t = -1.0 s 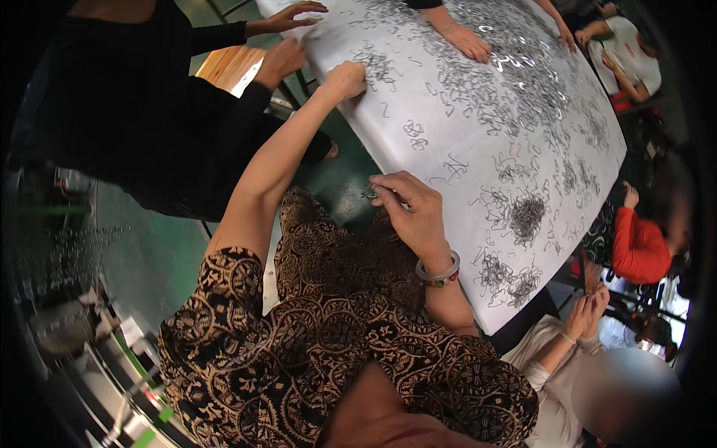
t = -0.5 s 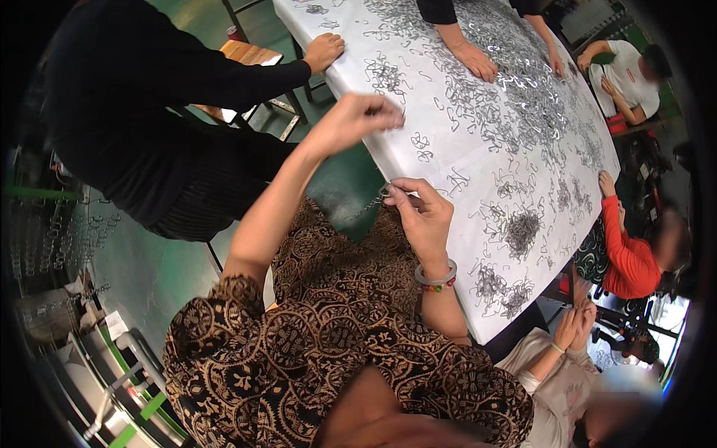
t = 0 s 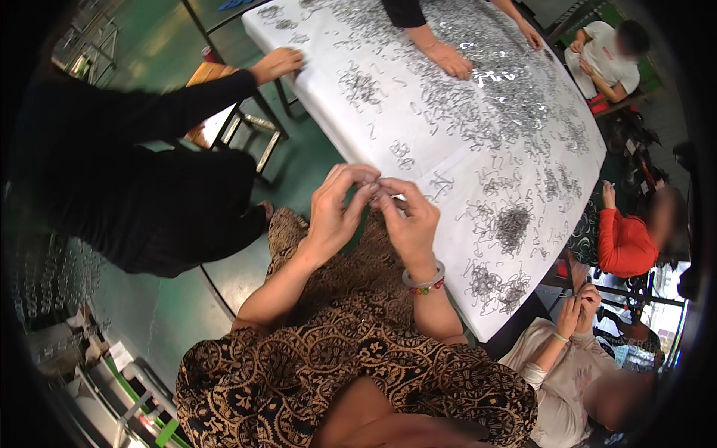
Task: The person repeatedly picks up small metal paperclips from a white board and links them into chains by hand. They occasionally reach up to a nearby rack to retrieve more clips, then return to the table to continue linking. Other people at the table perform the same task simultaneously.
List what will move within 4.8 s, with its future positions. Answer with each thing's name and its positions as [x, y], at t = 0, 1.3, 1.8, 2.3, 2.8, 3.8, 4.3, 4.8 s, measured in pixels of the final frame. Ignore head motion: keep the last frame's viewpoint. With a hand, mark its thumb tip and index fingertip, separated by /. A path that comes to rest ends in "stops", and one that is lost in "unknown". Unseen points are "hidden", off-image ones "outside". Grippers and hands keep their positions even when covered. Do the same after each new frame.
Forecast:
chain of linked metal clips: [375, 193] [366, 182] [381, 191] [366, 216] [365, 214] [363, 213] [367, 214] [374, 185]
small metal clip: hidden hidden hidden hidden hidden [373, 119] [366, 131] [376, 167]
left hand: [371, 187]/[370, 180] [359, 185]/[357, 178] [368, 194]/[367, 184] [172, 180]/[153, 178] [123, 209]/[113, 224] [367, 134]/[373, 130] [362, 138]/[363, 135] [368, 172]/[369, 163]
right hand: [380, 193]/[381, 178] [413, 164]/[419, 141] [388, 181]/[399, 166] [403, 184]/[410, 174] [397, 198]/[406, 188] [373, 221]/[387, 214] [385, 201]/[397, 192] [375, 184]/[388, 174]

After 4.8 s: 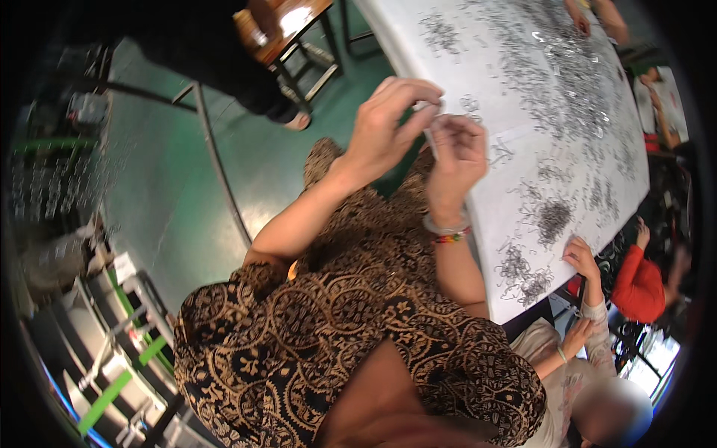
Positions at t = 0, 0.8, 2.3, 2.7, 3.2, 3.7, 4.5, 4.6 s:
chain of linked metal clips: [431, 127] [412, 126] [422, 145] [416, 162] [412, 178] [403, 173] [436, 131] [437, 131]
small metal clip: hidden hidden hidden hidden hidden [436, 41] [439, 119] [439, 118]
left hand: [429, 109]/[433, 99] [407, 108]/[408, 104] [436, 51]/[435, 45] [438, 50]/[443, 47] [445, 49]/[446, 40] [434, 42]/[434, 39] [434, 132]/[434, 120] [435, 132]/[435, 120]
right hand: [433, 126]/[449, 118] [498, 89]/[500, 90] [461, 134]/[464, 128] [443, 148]/[443, 143] [417, 146]/[416, 137] [413, 148]/[407, 137] [441, 133]/[441, 124] [441, 133]/[441, 124]

